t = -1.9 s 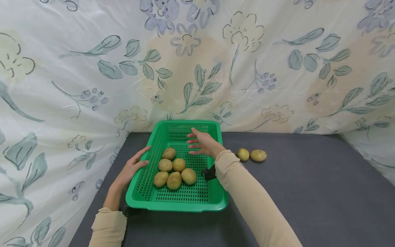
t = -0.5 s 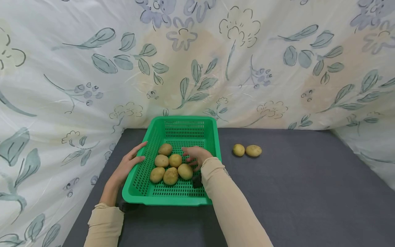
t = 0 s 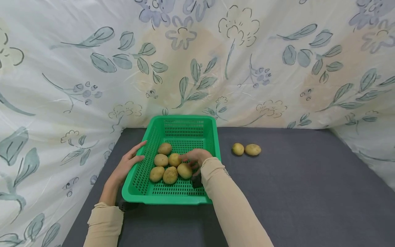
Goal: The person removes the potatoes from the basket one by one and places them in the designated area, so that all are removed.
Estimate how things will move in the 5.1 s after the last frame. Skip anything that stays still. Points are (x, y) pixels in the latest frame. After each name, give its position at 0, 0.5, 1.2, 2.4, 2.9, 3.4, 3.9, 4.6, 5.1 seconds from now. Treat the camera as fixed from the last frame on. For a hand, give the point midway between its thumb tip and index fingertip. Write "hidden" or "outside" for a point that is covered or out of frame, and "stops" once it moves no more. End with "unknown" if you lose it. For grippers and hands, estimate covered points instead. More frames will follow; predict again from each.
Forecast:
pale yellow potato: (185, 171) (185, 172) (186, 171) (190, 146) (197, 136) (210, 128) (227, 127) (257, 134) (271, 146)
right hand: (182, 160) (182, 166) (183, 166) (188, 141) (197, 129) (212, 121) (230, 121) (261, 128) (273, 140)

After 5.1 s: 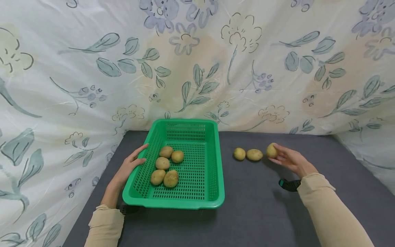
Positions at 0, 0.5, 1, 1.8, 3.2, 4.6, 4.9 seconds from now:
right hand: (275, 145) (274, 149) (274, 151) (279, 149) (301, 134) (241, 107) (229, 109)

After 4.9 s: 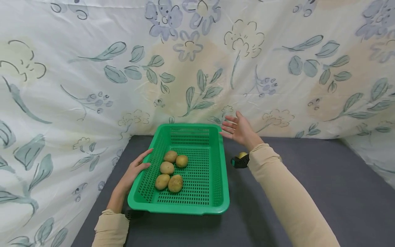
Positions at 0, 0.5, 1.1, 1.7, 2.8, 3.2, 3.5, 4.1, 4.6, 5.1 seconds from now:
right hand: (232, 113) (210, 118) (200, 123) (196, 125) (189, 136) (187, 140) (187, 144) (185, 151) (180, 157) (180, 158)

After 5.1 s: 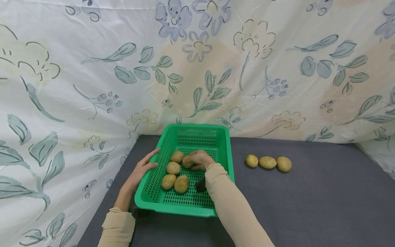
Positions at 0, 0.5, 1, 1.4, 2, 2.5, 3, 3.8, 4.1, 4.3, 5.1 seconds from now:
golden brown potato: (188, 162) (189, 155) (188, 145) (190, 141) (196, 129) (207, 126) (229, 125) (267, 133) (281, 139) (287, 143) (299, 161)
right hand: (187, 158) (189, 151) (189, 141) (192, 137) (199, 126) (210, 122) (233, 121) (271, 129) (284, 135) (290, 138) (303, 158)

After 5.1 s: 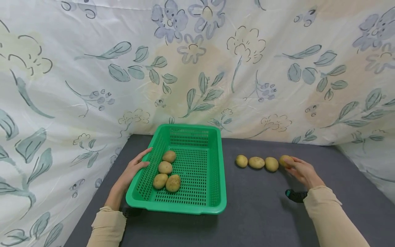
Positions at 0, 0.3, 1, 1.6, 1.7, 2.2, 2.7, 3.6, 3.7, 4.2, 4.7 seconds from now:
right hand: (289, 159) (290, 162) (290, 164) (298, 162) (301, 162) (307, 162) (313, 156) (288, 129) (284, 127) (264, 117) (239, 116)

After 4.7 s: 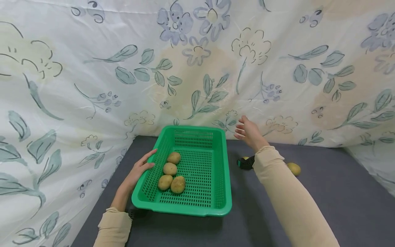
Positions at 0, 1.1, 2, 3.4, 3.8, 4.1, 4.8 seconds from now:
right hand: (244, 117) (211, 123) (198, 129) (179, 146) (175, 153) stops

